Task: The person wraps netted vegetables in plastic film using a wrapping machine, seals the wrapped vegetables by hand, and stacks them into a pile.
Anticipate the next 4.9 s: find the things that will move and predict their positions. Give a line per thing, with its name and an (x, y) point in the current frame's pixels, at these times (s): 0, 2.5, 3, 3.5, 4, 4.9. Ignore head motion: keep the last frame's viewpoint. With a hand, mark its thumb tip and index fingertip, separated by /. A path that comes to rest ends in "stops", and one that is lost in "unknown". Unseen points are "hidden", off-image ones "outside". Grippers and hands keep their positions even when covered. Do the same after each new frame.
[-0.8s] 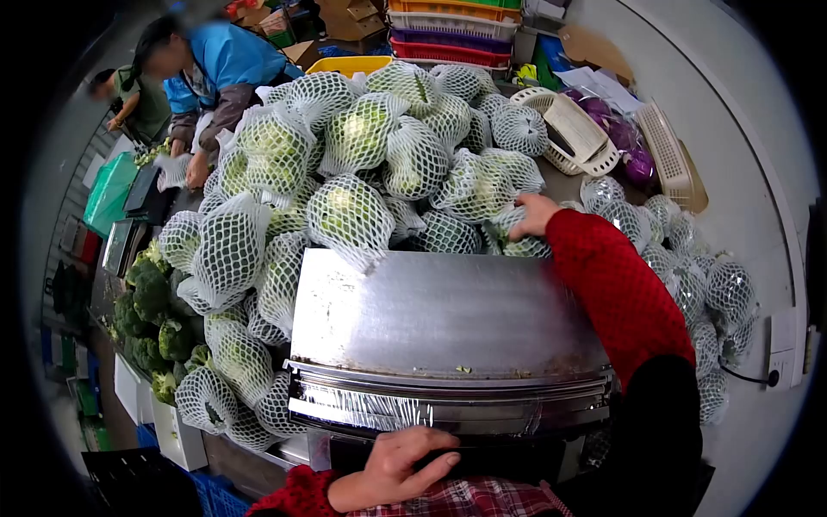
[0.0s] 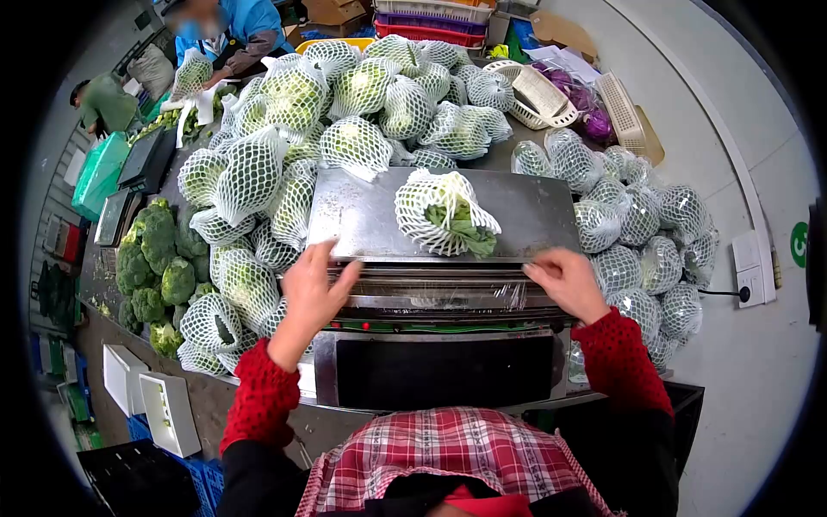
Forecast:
netted cauliflower with leafy stem: (443, 213) (444, 443) (469, 425) (629, 143) (593, 134) (593, 134)
netted cauliflower: hidden (535, 124) (535, 124) (535, 124) (525, 118) (438, 219)
left hand: (355, 265)/(335, 241) (434, 413)/(429, 410) (447, 430)/(469, 382) (473, 317)/(475, 305) (487, 293)/(489, 282) (352, 262)/(329, 248)
right hand: (526, 270)/(539, 267) (457, 415)/(445, 414) (518, 419)/(500, 378) (631, 127)/(648, 123) (527, 129)/(529, 105) (532, 273)/(543, 262)

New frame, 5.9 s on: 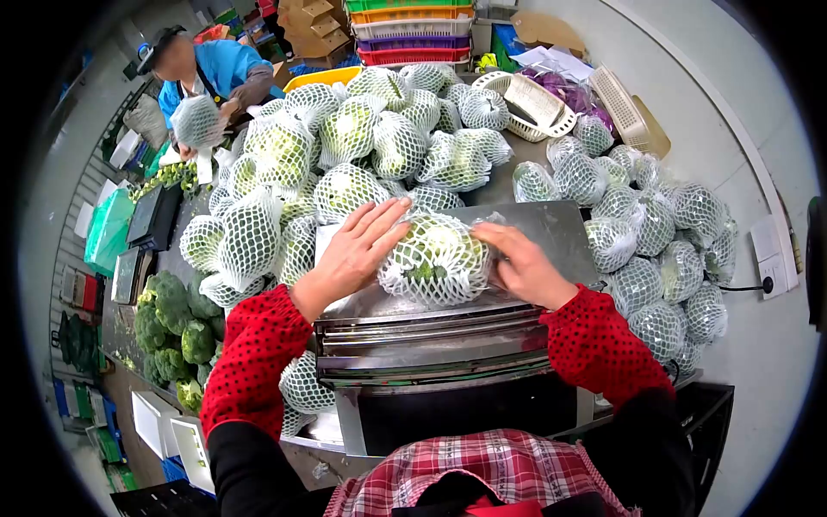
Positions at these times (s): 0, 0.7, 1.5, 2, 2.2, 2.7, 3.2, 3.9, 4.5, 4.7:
netted cauliflower: (435, 260) (441, 431) (511, 438) (459, 470) (460, 467) outside (510, 440) (631, 155) (636, 169) (636, 169)
netted cauliflower: hidden hidden hidden hidden hidden hidden (418, 174) (418, 174) (425, 269) (425, 273)
clear plastic film: (435, 292) (478, 408) (485, 415) (498, 461) (461, 342) stops
left hand: (381, 259)/(412, 227) (377, 447)/(397, 444) (447, 494)/(435, 457) (338, 460)/(348, 474) (393, 466)/(395, 469) (502, 507)/(506, 483) (493, 458)/(490, 419) (395, 249)/(361, 220) (418, 294)/(411, 280) (360, 346)/(342, 340)
right hand: (499, 256)/(481, 232) (524, 430)/(508, 433) (575, 420)/(564, 435) (579, 438)/(565, 453) (529, 453)/(527, 464) (483, 462)/(471, 465) (566, 445)/(541, 402) (588, 133)/(598, 130) (439, 241)/(434, 216) (518, 279)/(534, 272)

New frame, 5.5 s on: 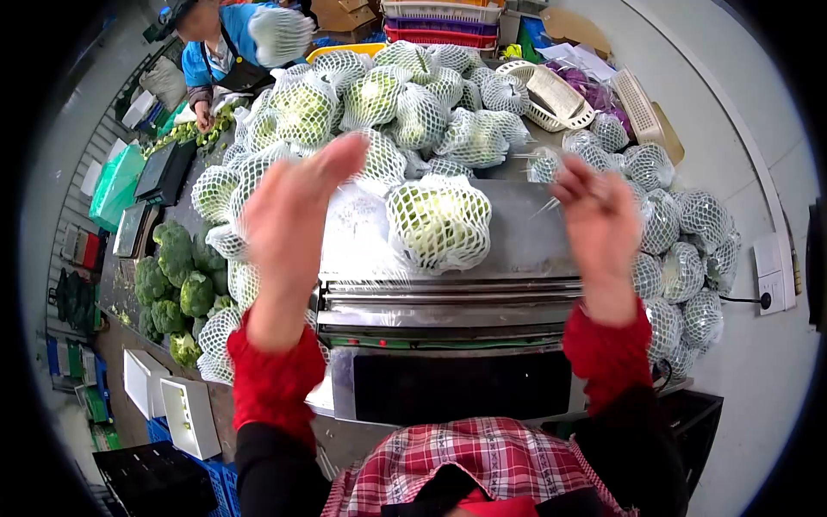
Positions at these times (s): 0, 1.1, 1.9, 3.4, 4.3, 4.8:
netted cauliflower: (439, 225) (436, 387) (431, 490) (688, 166) stops
netted cauliflower: hidden (473, 156) (473, 156) (473, 156) (513, 163) (496, 137)
clear plastic film: (442, 226) (491, 372) (488, 316) stops
left hand: (306, 190)/(330, 205) (366, 409)/(383, 409) (449, 482)/(471, 451) (495, 122)/(488, 121) (490, 122)/(476, 120) (480, 106)/(460, 115)
right hand: (596, 184)/(583, 197) (525, 395)/(511, 395) (486, 448)/(466, 443) (502, 128)/(491, 104) (510, 180)/(503, 153) (519, 117)/(512, 127)

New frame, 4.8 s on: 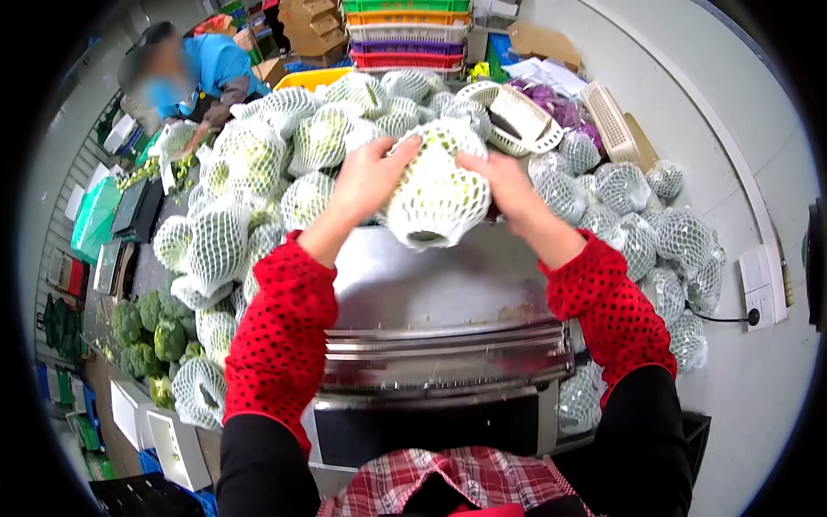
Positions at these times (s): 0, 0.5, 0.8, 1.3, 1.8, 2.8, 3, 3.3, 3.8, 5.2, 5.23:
netted cauliflower: (437, 185) (385, 286) (385, 286) (393, 276) (390, 415) (362, 449) (363, 446) (359, 490) (372, 478) (680, 175) (675, 181)
clear plastic film: (442, 371) (402, 361) (400, 376) (404, 300) (398, 394) (386, 444) (394, 432) (402, 487) (427, 364) stops
left hand: (417, 152)/(400, 159) (302, 361)/(278, 362) (295, 380)/(292, 397) (333, 269)/(344, 250) (353, 437)/(341, 390) (289, 482)/(306, 484) (283, 475)/(298, 486) (264, 488)/(275, 503) (348, 487)/(351, 483) (377, 369)/(377, 356) (369, 358)/(367, 343)
right hand: (460, 160)/(457, 169) (496, 344)/(517, 347) (495, 379)/(502, 396) (449, 257)/(437, 250) (453, 418)/(418, 399) (407, 438)/(410, 441) (419, 404)/(416, 412) (467, 450)/(464, 463) (433, 478)/(439, 479) (690, 167)/(704, 171) (686, 174)/(697, 176)

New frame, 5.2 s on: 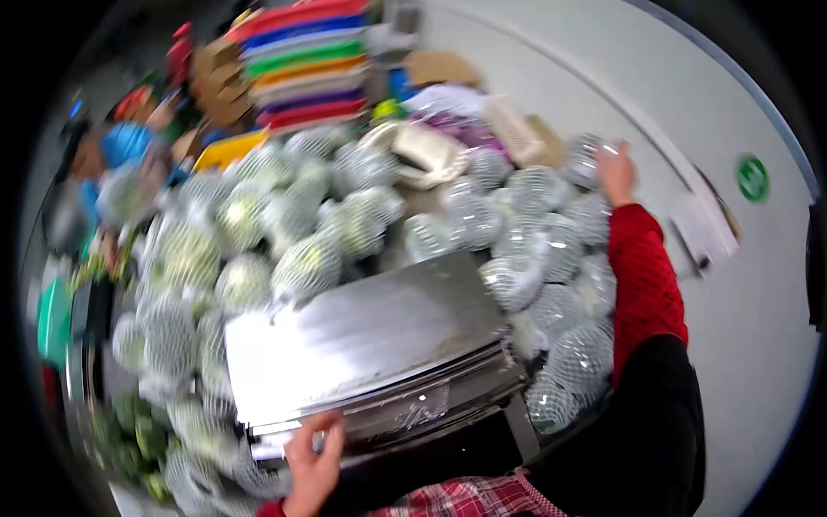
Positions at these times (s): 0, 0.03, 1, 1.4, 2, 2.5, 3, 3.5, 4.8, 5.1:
netted cauliflower: (308, 268) (308, 268) (325, 352) (305, 354) (305, 354) (324, 382) (380, 487) outside (611, 223) (602, 220)
clear plastic film: (407, 411) (407, 411) (407, 411) (360, 419) (309, 348) (335, 393) (396, 473) (393, 409) stops
left hand: (336, 429)/(333, 417) (325, 420)/(320, 408) (329, 403)/(301, 366) (276, 443)/(259, 454) (230, 343)/(236, 335) (296, 416)/(274, 374) outside outside (367, 415)/(350, 391) (351, 398)/(336, 378)
right hand: (596, 150)/(612, 149) (595, 158)/(607, 156) (346, 336)/(352, 313) (435, 392)/(461, 385) (348, 299)/(343, 307) (376, 369)/(344, 345) (455, 491)/(441, 492) (441, 504)/(440, 506) (551, 212)/(562, 195) (336, 184)/(332, 137)

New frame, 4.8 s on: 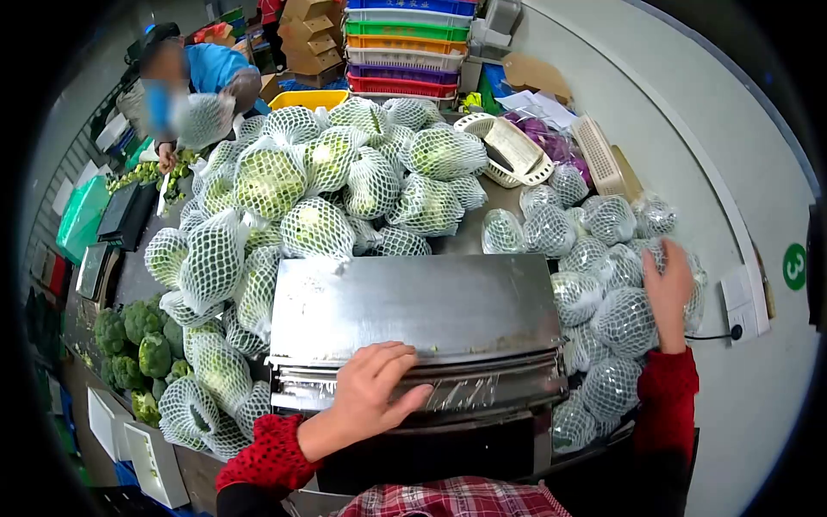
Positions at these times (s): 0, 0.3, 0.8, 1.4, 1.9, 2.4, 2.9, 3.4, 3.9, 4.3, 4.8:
netted cauliflower: (443, 153) (436, 152) (463, 151) (435, 203) (382, 322) (382, 322) (387, 323) (388, 481) (402, 500) outside (575, 295)
clear plastic film: (446, 392) (446, 392) (446, 392) (446, 392) (400, 392) (386, 319) (394, 335) (429, 436) (435, 385) stops
left hand: (428, 389)/(421, 360) (416, 368)/(409, 343) (426, 224)/(408, 217) (416, 243)/(391, 197) (303, 390)/(281, 390) (249, 307)/(267, 335) (350, 333)/(365, 294) (318, 485)/(346, 485) (382, 505)/(384, 501) outside (443, 440)/(445, 401)
right hand: (636, 241)/(646, 230) (432, 156)/(438, 110) (470, 168)/(484, 153) (479, 188)/(456, 199) (492, 362)/(512, 363) (529, 283)/(505, 293) (438, 322)/(417, 291) (484, 483)/(456, 480) (444, 497)/(441, 492) outside/(385, 514) (608, 295)/(608, 281)

